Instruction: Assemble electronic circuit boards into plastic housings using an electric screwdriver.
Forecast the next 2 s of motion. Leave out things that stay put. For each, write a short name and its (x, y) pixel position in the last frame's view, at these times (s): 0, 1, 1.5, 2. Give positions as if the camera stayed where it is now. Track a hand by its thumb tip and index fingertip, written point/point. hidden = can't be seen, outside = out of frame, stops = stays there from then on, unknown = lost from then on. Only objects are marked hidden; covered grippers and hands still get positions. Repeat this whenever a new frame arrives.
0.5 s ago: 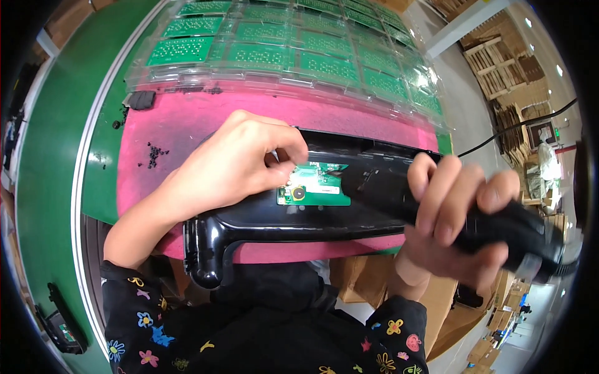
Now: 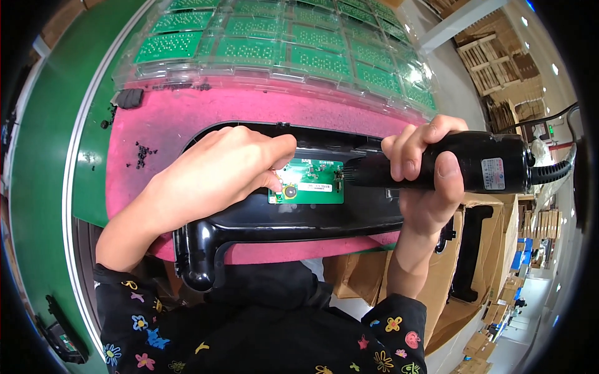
black electric screwdriver: (442, 165) (433, 151) (441, 206) (440, 220)
left hand: (275, 178)/(272, 160) (258, 178)/(275, 167) (307, 199)/(315, 168) (299, 199)/(313, 176)
right hand: (445, 158)/(430, 128) (427, 144)/(419, 118) (529, 243)/(520, 193) (525, 279)/(528, 221)

